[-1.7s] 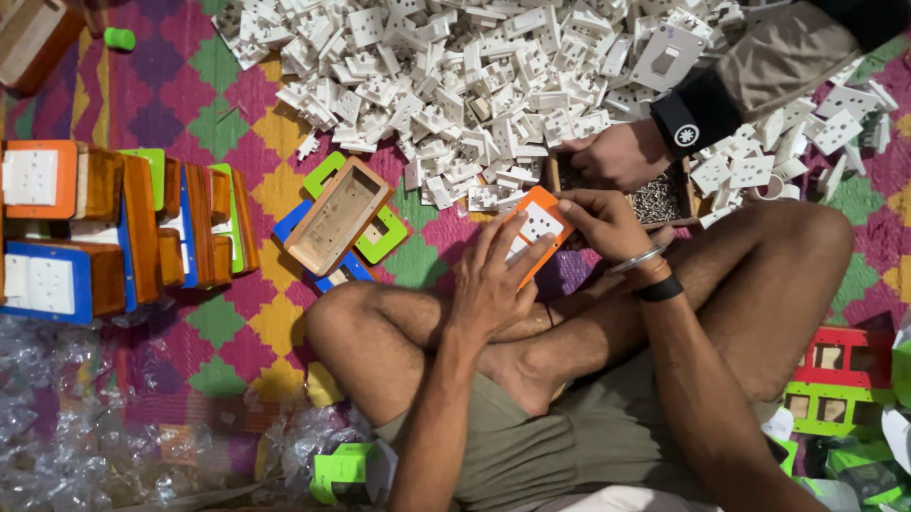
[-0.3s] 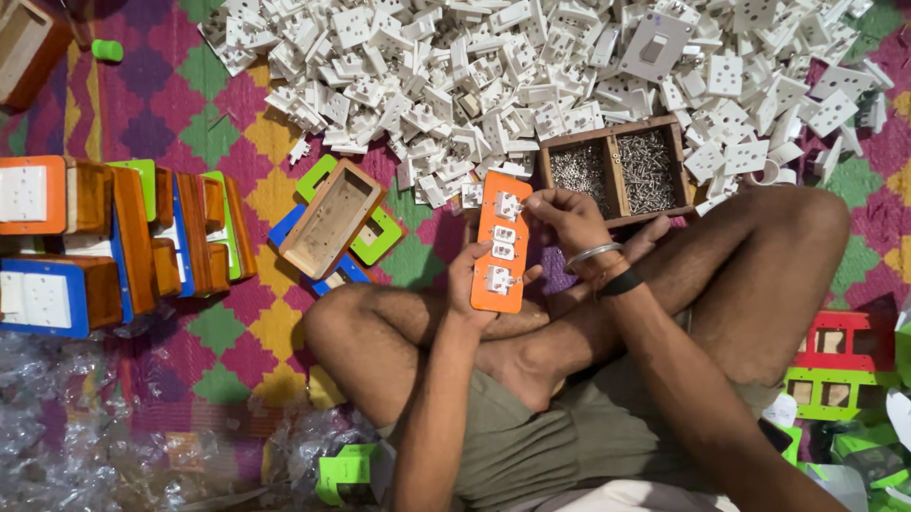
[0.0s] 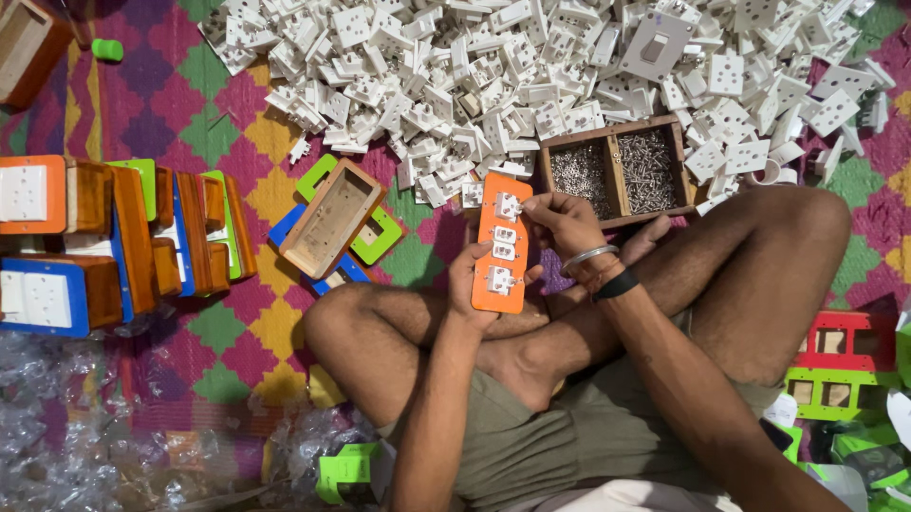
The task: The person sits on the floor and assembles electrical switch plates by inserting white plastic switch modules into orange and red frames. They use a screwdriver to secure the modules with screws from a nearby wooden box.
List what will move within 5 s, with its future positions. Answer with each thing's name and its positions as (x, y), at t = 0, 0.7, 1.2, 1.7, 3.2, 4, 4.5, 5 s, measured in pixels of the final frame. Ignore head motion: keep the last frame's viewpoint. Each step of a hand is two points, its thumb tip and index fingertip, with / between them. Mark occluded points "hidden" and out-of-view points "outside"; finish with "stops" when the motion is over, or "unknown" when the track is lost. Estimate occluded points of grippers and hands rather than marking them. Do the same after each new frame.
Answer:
orange switch plate with white modules: (503, 243) (490, 243) (472, 242) (487, 240) (489, 247) (486, 250) (487, 249) (474, 246)
left hand: (484, 243)/(510, 229) (467, 241)/(499, 219) (451, 239)/(479, 218) (469, 237)/(493, 220) (467, 244)/(495, 226) (461, 249)/(496, 224) (462, 247)/(494, 227) (447, 246)/(480, 219)
right hand: (531, 204)/(528, 209) (514, 219)/(516, 218) (576, 186)/(578, 178) (562, 191)/(567, 187) (511, 216)/(515, 211) (514, 220)/(515, 210) (510, 221)/(514, 201) (501, 245)/(501, 215)

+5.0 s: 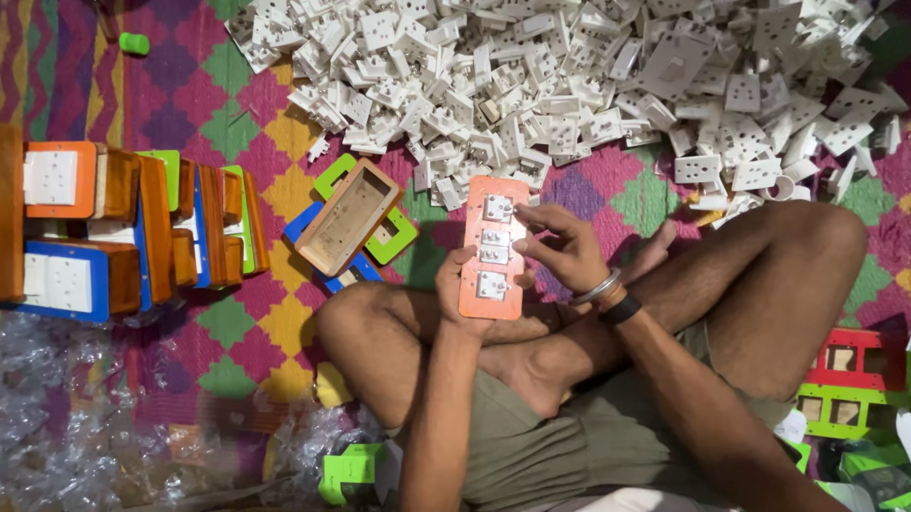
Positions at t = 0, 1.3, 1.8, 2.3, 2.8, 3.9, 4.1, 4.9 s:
orange switch plate with white modules: (494, 247) (502, 250) (505, 249) (507, 250) (500, 250) (438, 240) (421, 239) (432, 223)
two-compartment wooden screw box: (653, 170) (653, 170) (653, 170) (653, 170) (653, 170) (584, 232) (549, 249) (545, 204)
left hand: (469, 246)/(502, 221) (478, 250)/(509, 226) (483, 248)/(511, 226) (486, 247)/(511, 230) (476, 247)/(505, 228) (412, 248)/(436, 210) (396, 248)/(423, 209) (408, 230)/(438, 192)
right hand: (521, 248)/(522, 218) (527, 240)/(528, 217) (527, 237)/(529, 218) (528, 236)/(530, 219) (552, 211)/(555, 196) (613, 245)/(613, 257) (594, 258)/(588, 263) (583, 233)/(580, 235)

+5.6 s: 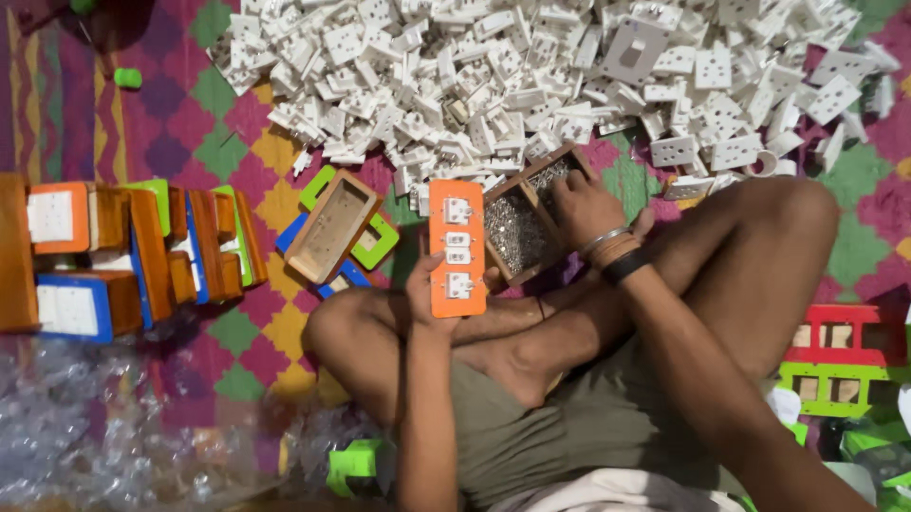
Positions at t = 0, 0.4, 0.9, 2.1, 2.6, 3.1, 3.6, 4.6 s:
orange switch plate with white modules: (457, 247) (466, 255) (413, 255) (407, 252) (452, 253) (461, 254) (471, 259) (486, 265)
left hand: (438, 255)/(471, 234) (442, 261)/(471, 236) (392, 266)/(406, 228) (386, 266)/(402, 229) (434, 263)/(459, 235) (440, 261)/(473, 234) (458, 275)/(456, 219) (482, 275)/(481, 227)
right hand: (548, 211)/(561, 194) (562, 228)/(570, 213) (571, 186)/(590, 185) (585, 181)/(598, 175) (510, 260)/(511, 250) (512, 266)/(506, 256) (518, 220)/(517, 212) (508, 228)/(503, 224)

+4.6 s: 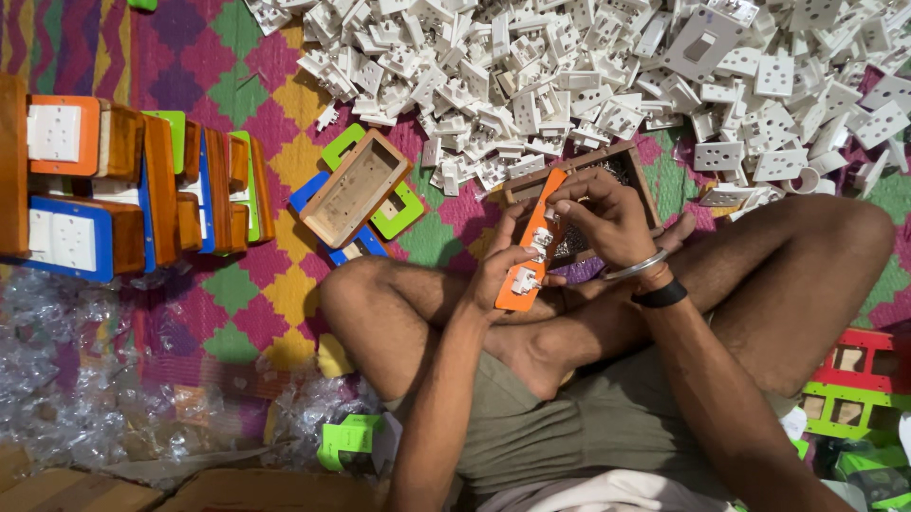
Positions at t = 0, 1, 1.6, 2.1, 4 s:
orange switch plate with white modules: (534, 242) (535, 250) (533, 253) (428, 163) hidden
left hand: (531, 251)/(532, 202) (536, 259)/(539, 209) (540, 262)/(541, 208) (449, 198)/(424, 150) (481, 224)/(466, 165)
right hand: (563, 206)/(557, 201) (565, 189)/(571, 186) (557, 208)/(574, 197) (630, 165)/(633, 165) (593, 176)/(599, 163)

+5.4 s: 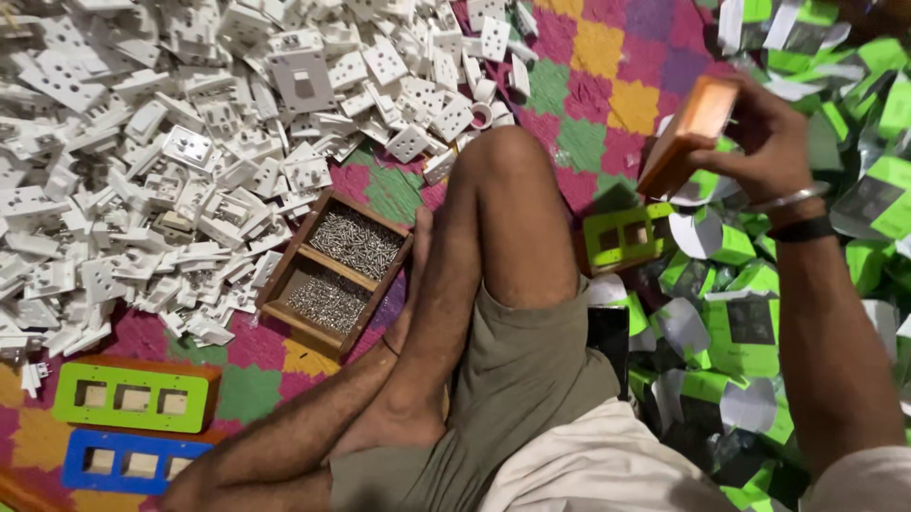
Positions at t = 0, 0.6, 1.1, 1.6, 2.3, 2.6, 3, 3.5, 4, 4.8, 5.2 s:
red switch plate frame: (707, 114) (449, 344) (280, 359) (312, 326) (371, 211) (338, 303) (207, 337) (212, 322) (288, 293) (271, 305) (285, 296)
wooden switchboard back box: (680, 142) (409, 354) (272, 353) (301, 336) (168, 396) stops
white socket module: hidden hidden hidden hidden hidden hidden hidden (244, 244) (266, 351) (260, 352) (269, 344)
left hand: (318, 363)/(288, 346) (476, 369)/(461, 353) (346, 369)/(337, 365) (368, 355)/(314, 339) (197, 380)/(204, 358) (250, 350)/(285, 304) (155, 429)/(155, 384) (154, 413)/(161, 360) (259, 348)/(238, 315) (236, 356)/(221, 326) (246, 348)/(233, 317)
right hand: (692, 157)/(712, 79) (391, 488)/(338, 368) (272, 466)/(190, 373) (323, 397)/(278, 312) (353, 240)/(341, 212) (365, 340)/(288, 296) (262, 226)/(264, 196) (261, 258)/(254, 248) (280, 354)/(290, 326) (343, 256)/(339, 246) (327, 306)/(319, 298)

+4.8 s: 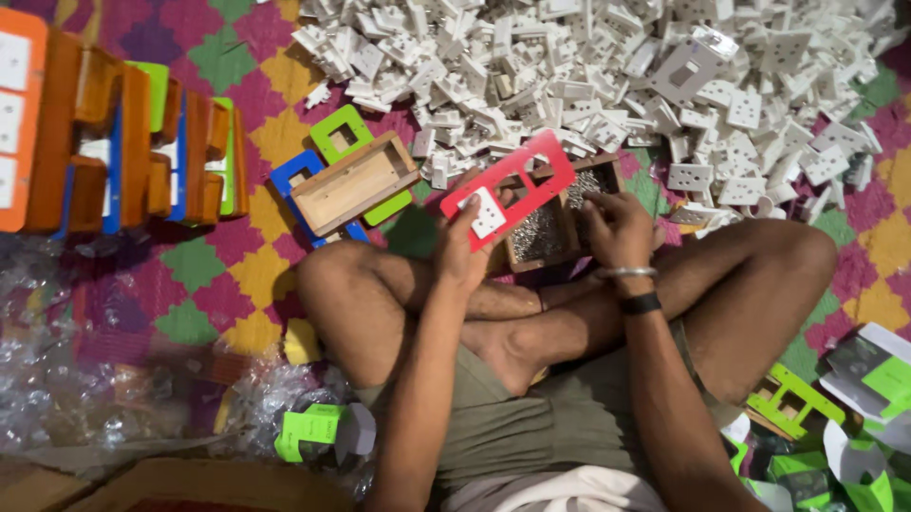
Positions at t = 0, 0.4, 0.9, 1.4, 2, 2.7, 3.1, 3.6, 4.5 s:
red switch plate frame: (508, 191) (524, 194) (532, 193) (501, 182) (510, 192) (554, 205) stops
white socket module: (484, 212) (498, 213) (506, 215) (478, 206) (486, 213) (520, 221) stops
left hand: (475, 200)/(476, 173) (490, 201)/(492, 174) (501, 203)/(506, 176) (468, 197)/(468, 169) (479, 199)/(480, 175) (510, 205)/(529, 184) (508, 205)/(525, 185) (502, 206)/(522, 186) (517, 212)/(533, 192)
right hand: (588, 205)/(590, 196) (558, 226)/(554, 216) (520, 235)/(515, 229) (584, 200)/(589, 193) (582, 206)/(590, 207) (530, 214)/(534, 206) (522, 221)/(527, 213) (536, 219)/(538, 214) (524, 213)/(544, 210)

